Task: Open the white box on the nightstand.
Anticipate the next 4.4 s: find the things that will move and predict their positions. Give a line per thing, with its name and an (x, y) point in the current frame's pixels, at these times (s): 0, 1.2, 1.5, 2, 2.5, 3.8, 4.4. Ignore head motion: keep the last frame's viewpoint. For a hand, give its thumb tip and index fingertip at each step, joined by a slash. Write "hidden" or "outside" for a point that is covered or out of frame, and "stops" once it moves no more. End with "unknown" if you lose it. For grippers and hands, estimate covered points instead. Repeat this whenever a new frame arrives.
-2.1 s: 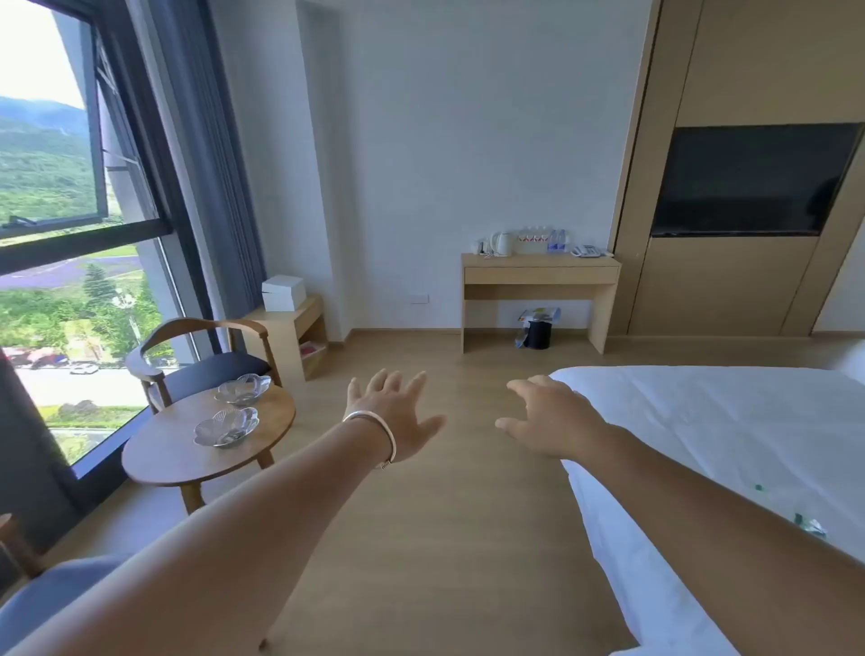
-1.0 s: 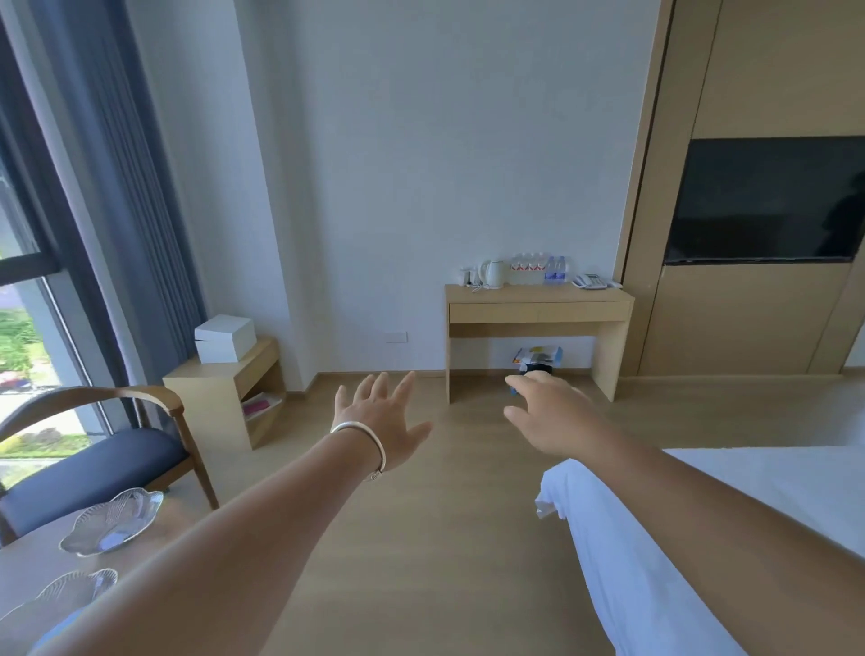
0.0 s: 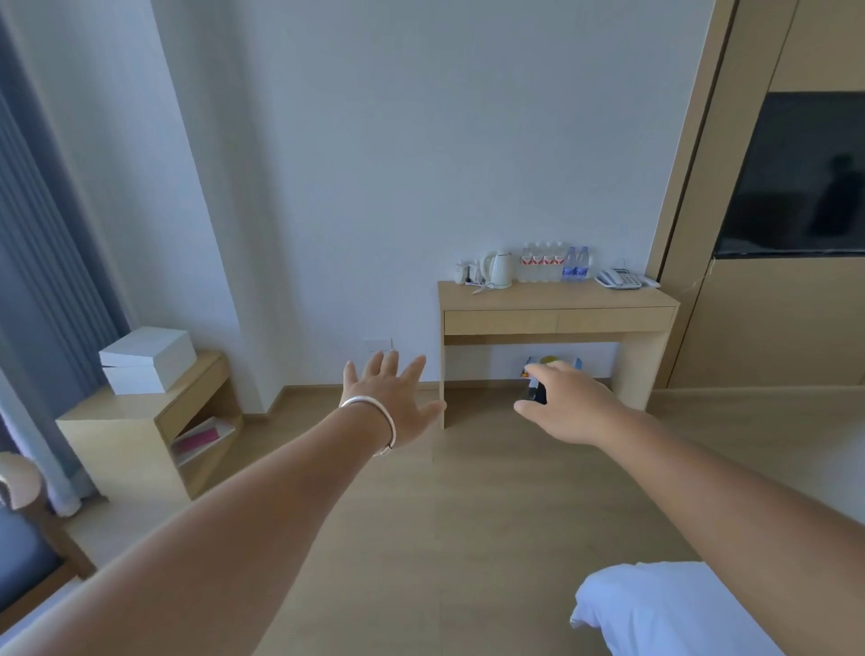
left hand: (438, 398)/(420, 349) (456, 268)/(446, 249) (445, 252)/(437, 237) (408, 249)/(398, 236) (358, 236)/(343, 225) (206, 279)/(181, 277) (156, 284)/(131, 285)
right hand: (516, 399)/(524, 366) (483, 264)/(485, 251) (464, 249)/(467, 237) (422, 245)/(424, 239) (367, 234)/(363, 226) (218, 272)/(206, 268) (164, 277)/(152, 276)

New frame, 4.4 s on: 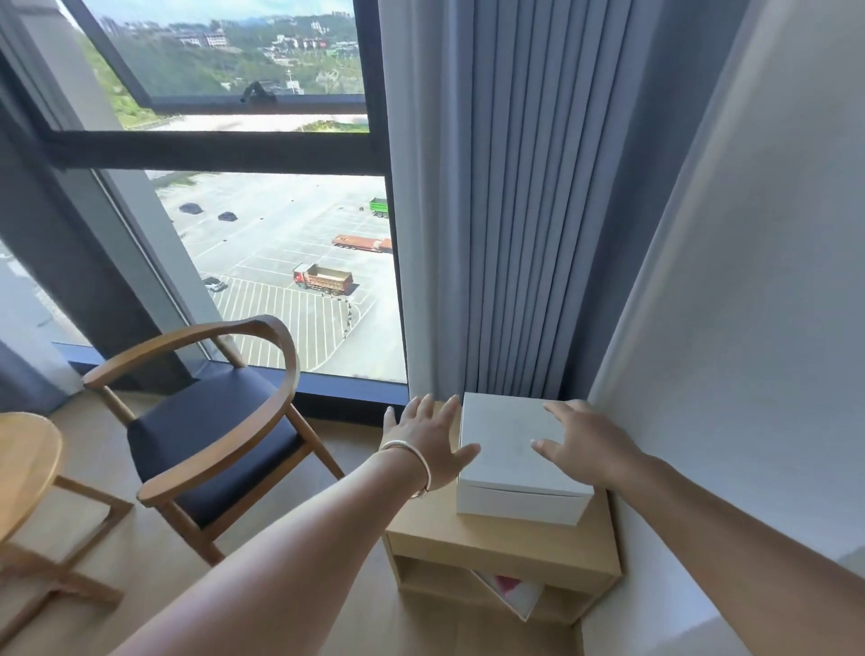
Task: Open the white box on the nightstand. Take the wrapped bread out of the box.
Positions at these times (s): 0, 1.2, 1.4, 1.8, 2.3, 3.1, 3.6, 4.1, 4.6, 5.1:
white box lid: (518, 444) (519, 431) (521, 441) (520, 435) (470, 376) (399, 439) (412, 459) (418, 452) stops
left hand: (476, 441)/(455, 391) (483, 412)/(456, 395) (489, 425)/(456, 416) (486, 423)/(471, 423) (442, 385)/(427, 392) (396, 465)/(387, 483) (416, 485)/(408, 504) (415, 436)/(385, 419) (478, 378)/(464, 344) (504, 445)/(497, 403)
right hand: (532, 437)/(547, 398) (550, 417)/(571, 405) (555, 428)/(583, 417) (544, 418)/(577, 401) (488, 347)/(507, 338) (395, 406)/(405, 387) (407, 431)/(411, 409) (430, 410)/(433, 384) (507, 382)/(519, 357) (537, 447)/(548, 424)

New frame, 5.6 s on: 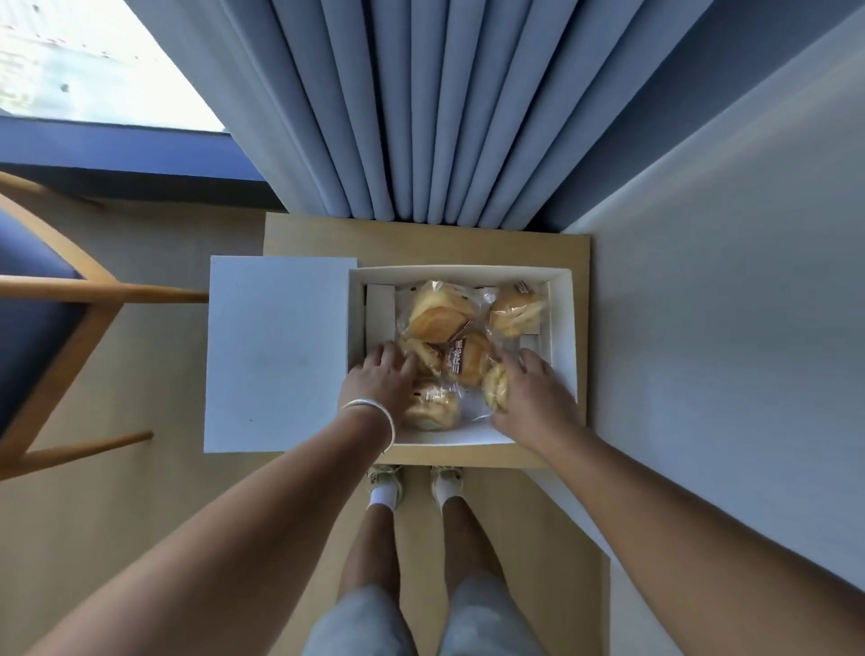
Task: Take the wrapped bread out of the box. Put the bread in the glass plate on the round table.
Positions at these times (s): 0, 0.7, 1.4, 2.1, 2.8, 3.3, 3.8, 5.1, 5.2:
wrapped pale bread bun: hidden hidden (267, 274) outside outside outside outside outside outside
wrapped pale bread bun: (497, 387) (511, 381) (448, 240) outside outside outside outside outside outside
left hand: (400, 394)/(409, 347) (371, 383)/(397, 319) (252, 326)/(210, 158) outside outside outside unknown
right hand: (486, 417)/(503, 345) (499, 405)/(514, 343) (406, 298)/(453, 142) outside outside outside outside outside outside

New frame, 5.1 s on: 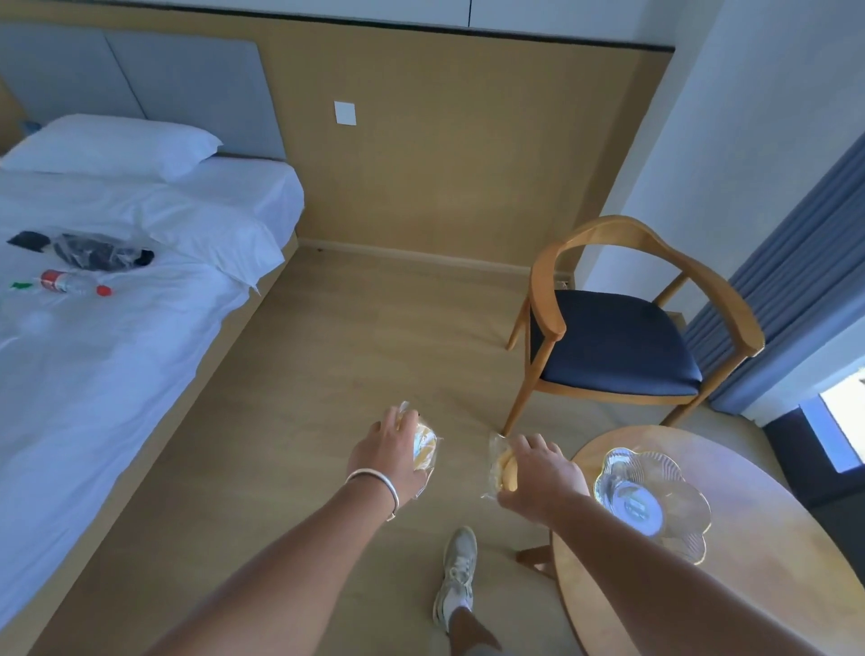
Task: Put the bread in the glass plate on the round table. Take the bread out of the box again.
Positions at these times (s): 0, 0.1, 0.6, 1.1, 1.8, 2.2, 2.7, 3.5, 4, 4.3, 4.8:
wrapped pale bread bun: (422, 445) (433, 416) (562, 329) (696, 379) (645, 464) (633, 480) (635, 474) hidden hidden hidden hidden
wrapped pale bread bun: (506, 469) (509, 437) (623, 354) (762, 424) (662, 480) (644, 491) (660, 491) (671, 497) hidden hidden hidden
left hand: (421, 468)/(412, 413) (432, 436)/(425, 388) (555, 343)/(564, 310) (680, 387)/(712, 367) (634, 469)/(658, 458) (632, 492)/(646, 470) (648, 474)/(671, 470) outside outside outside unknown
right hand: (493, 490)/(510, 447) (497, 458)/(511, 420) (600, 377)/(625, 359) (705, 436)/(761, 455) (634, 481)/(658, 505) (628, 490)/(648, 511) (633, 495)/(671, 513) outside outside outside unknown

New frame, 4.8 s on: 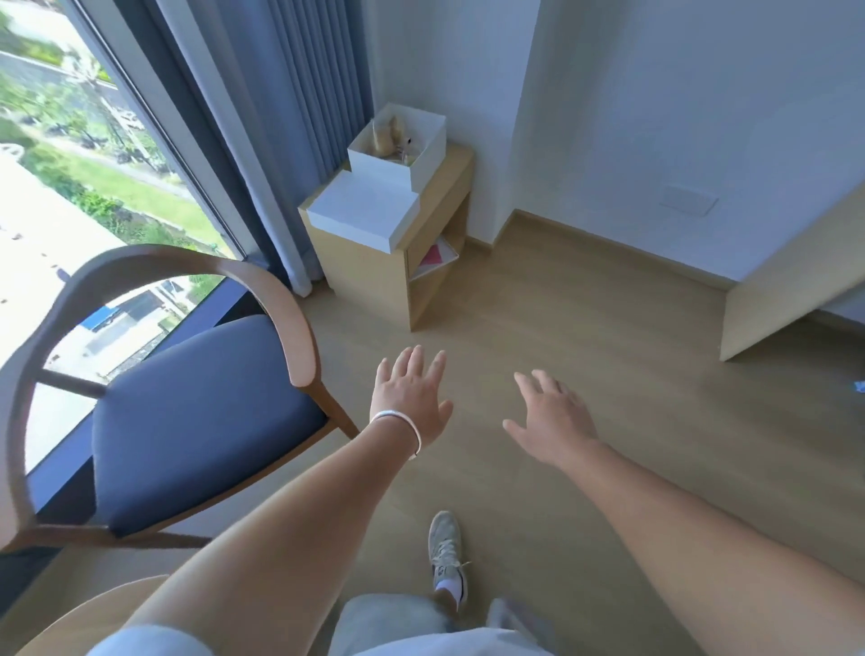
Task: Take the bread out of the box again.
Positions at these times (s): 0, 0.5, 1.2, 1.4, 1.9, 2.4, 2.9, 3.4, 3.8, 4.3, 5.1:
wrapped golden bread bun: (383, 138) (383, 138) (383, 138) (383, 138) (383, 138) (383, 138) (383, 138) (383, 138) (380, 136) (375, 109) (404, 187)
wrapped golden bread bun: (399, 129) (399, 129) (399, 129) (399, 129) (399, 129) (399, 129) (399, 129) (399, 129) (395, 132) (392, 99) (373, 142)
left hand: (451, 394)/(438, 345) (455, 273)/(443, 237) (489, 157)/(476, 131) (482, 146)/(468, 123) (450, 92)/(434, 72) (404, 95)/(381, 84) (400, 96)/(374, 89) (397, 134)/(372, 111) (393, 143)/(373, 124) (384, 117)/(353, 94) (419, 186)/(384, 183)
right hand: (503, 416)/(520, 369) (501, 285)/(512, 252) (527, 164)/(534, 142) (523, 146)/(529, 125) (487, 86)/(490, 68) (438, 85)/(430, 70) (420, 90)/(403, 83) (402, 120)/(384, 113) (403, 136)/(387, 131) (398, 101)/(384, 98) (383, 140)/(364, 145)

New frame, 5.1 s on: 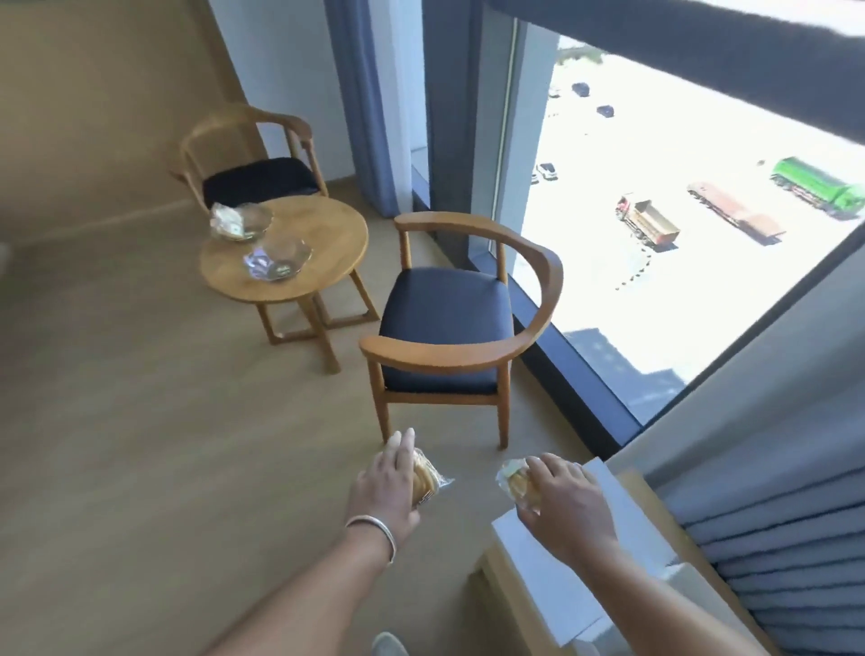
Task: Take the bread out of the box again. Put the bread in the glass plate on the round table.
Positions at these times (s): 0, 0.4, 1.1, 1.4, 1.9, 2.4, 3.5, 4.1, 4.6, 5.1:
wrapped golden bread bun: (423, 477) (265, 452) (78, 453) (53, 391) (33, 313) (8, 248) (152, 168) hidden hidden (261, 211)
wrapped golden bread bun: (518, 482) (358, 438) (161, 408) (132, 347) (105, 280) (64, 226) (190, 161) (244, 188) (249, 202) (257, 209)
left hand: (416, 503)/(407, 425) (257, 477)/(227, 405) (70, 476)/(28, 420) (48, 408)/outside (22, 323)/outside outside (138, 170)/(149, 149) (217, 184)/(241, 171) (242, 199)/(264, 193) (250, 212)/(274, 203)
right hand: (521, 503)/(528, 475) (359, 454)/(362, 419) (164, 417)/(161, 390) (134, 355)/(133, 337) (108, 289)/(112, 276) (67, 235)/(74, 222) (186, 163)/(201, 162) (238, 187)/(255, 192) (244, 197)/(256, 210) (254, 204)/(266, 217)

